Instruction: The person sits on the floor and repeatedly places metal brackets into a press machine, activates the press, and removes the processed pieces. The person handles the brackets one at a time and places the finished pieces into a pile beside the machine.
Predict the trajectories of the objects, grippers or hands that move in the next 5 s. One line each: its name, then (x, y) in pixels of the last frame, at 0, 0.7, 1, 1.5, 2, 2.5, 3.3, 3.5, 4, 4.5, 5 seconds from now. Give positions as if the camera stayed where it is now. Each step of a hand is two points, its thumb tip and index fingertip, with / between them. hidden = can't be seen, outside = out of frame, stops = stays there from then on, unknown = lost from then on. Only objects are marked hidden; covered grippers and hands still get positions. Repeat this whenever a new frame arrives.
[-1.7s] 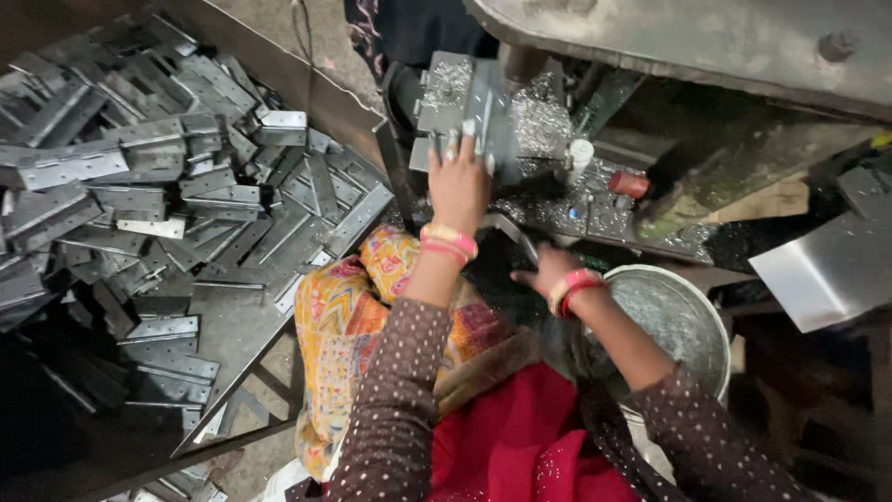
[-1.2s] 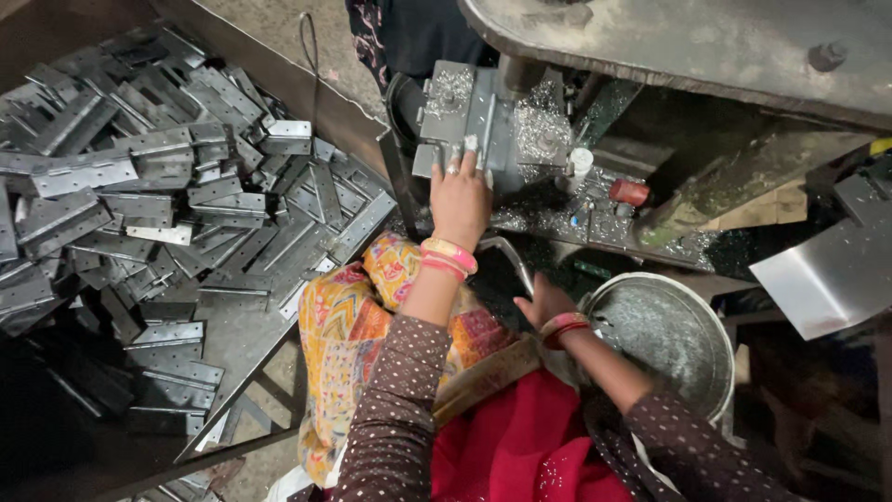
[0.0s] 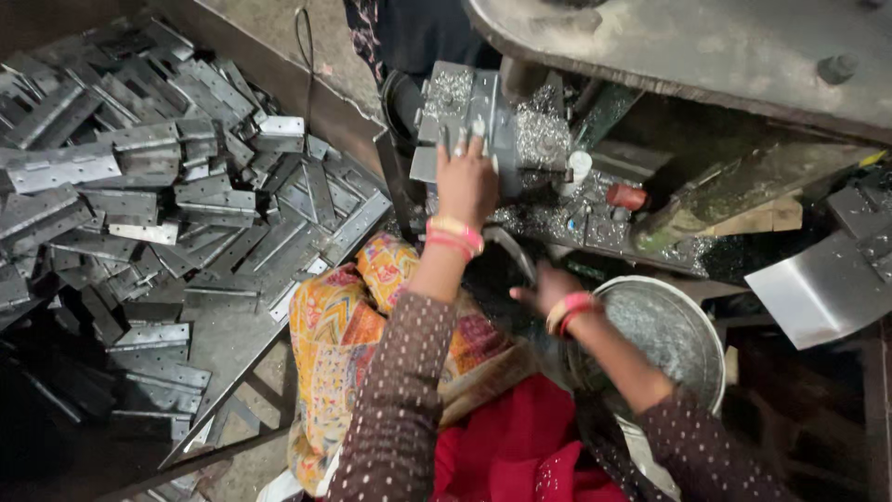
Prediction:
bent metal press lever: (513, 248) (530, 235) (531, 232) (529, 232) (520, 252) (517, 256) (509, 255) (509, 254) stops
steel hinge bracket: (489, 119) (430, 191) hidden hidden hidden hidden hidden hidden hidden hidden hidden
steel hinge bracket: hidden hidden hidden (265, 250) (399, 194) (477, 179) (483, 160) (483, 155) (483, 156) (485, 154) (487, 146)
left hand: (485, 171)/(485, 168) (447, 189)/(441, 176) (261, 236)/(226, 236) (249, 274)/(223, 269) (377, 229)/(343, 206) (444, 246)/(411, 219) (483, 210)/(471, 197) (480, 204)/(470, 192) (481, 202)/(472, 192) (481, 196)/(474, 189) (483, 181)/(476, 176)
right hand: (511, 293)/(539, 273) (536, 271)/(558, 263) (535, 266)/(559, 262) (534, 268)/(557, 265) (521, 283)/(545, 269) (518, 282)/(536, 259) (517, 290)/(528, 251) (517, 291)/(529, 253) (519, 292)/(527, 255) (516, 295)/(533, 267) (513, 293)/(537, 269)

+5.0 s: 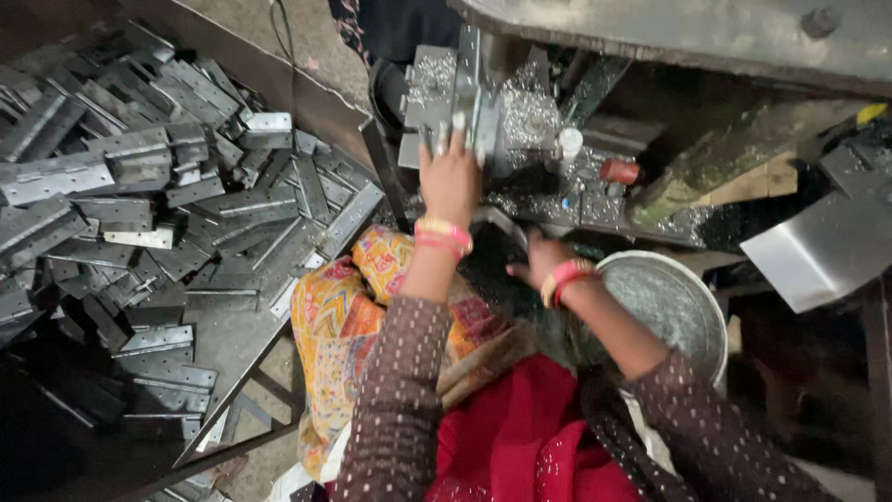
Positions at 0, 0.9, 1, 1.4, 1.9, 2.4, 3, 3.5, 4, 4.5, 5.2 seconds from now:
bent metal press lever: (506, 226) (507, 245) (507, 242) (508, 247) (509, 226) (508, 224) (511, 229) (504, 230) (506, 241) (507, 246) (523, 241)
steel hinge bracket: (475, 123) (477, 97) (477, 97) (474, 81) (480, 153) (459, 140) (477, 136) (475, 125) (474, 111) (477, 97) (467, 139)
left hand: (474, 159)/(467, 155) (477, 151)/(476, 147) (476, 152)/(473, 148) (471, 119)/(471, 124) (484, 208)/(478, 189) (495, 148)/(494, 136) (483, 169)/(470, 163) (477, 166)/(469, 160) (477, 162)/(469, 156) (479, 158)/(480, 155) (482, 158)/(477, 146)
right hand: (512, 271)/(535, 246) (503, 283)/(525, 263) (503, 281)/(526, 255) (509, 278)/(529, 264) (518, 240)/(542, 210) (520, 240)/(546, 213) (513, 256)/(531, 231) (509, 276)/(533, 251) (506, 282)/(530, 256) (508, 283)/(530, 268) (517, 274)/(539, 252)

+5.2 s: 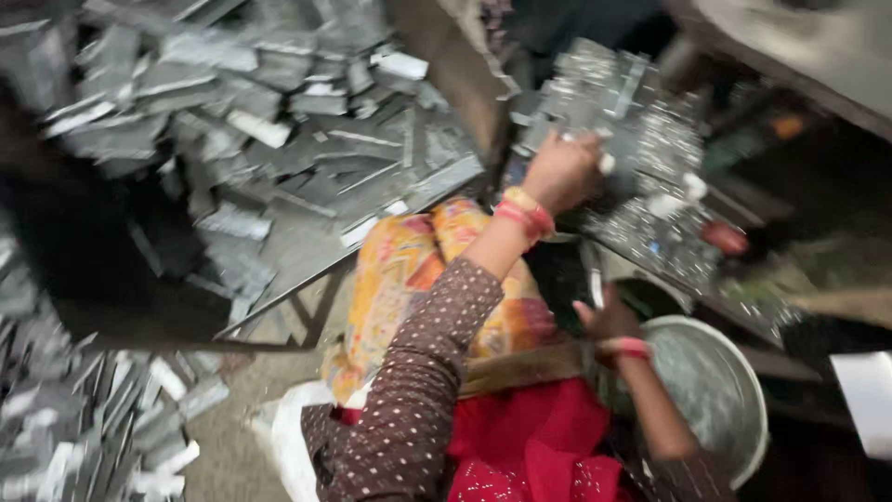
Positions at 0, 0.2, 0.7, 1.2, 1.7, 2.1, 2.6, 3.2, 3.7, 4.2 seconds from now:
bent metal press lever: (592, 268) (606, 248) (608, 247) (588, 251) (579, 251) (579, 252) (568, 265) stops
steel hinge bracket: (585, 151) (480, 138) hidden hidden hidden hidden hidden hidden hidden hidden
steel hinge bracket: (360, 148) (360, 148) (356, 144) (367, 154) (591, 154) (598, 161) (598, 144) (607, 124) (620, 110) (600, 116)
left hand: (593, 174)/(592, 160) (477, 160)/(483, 136) (371, 161)/(370, 144) (366, 163)/(362, 153) (583, 187)/(570, 169) (597, 199)/(574, 181) (579, 186)/(574, 164) (582, 177)/(574, 166) (590, 175)/(584, 171) (591, 161)/(584, 146)
right hand: (574, 297)/(603, 284) (598, 284)/(628, 276) (599, 284)/(632, 276) (580, 284)/(610, 277) (570, 286)/(598, 282) (569, 288)/(598, 283) (558, 304)/(587, 289) (559, 303)/(587, 291) (558, 306)/(583, 297) (563, 297)/(586, 294)

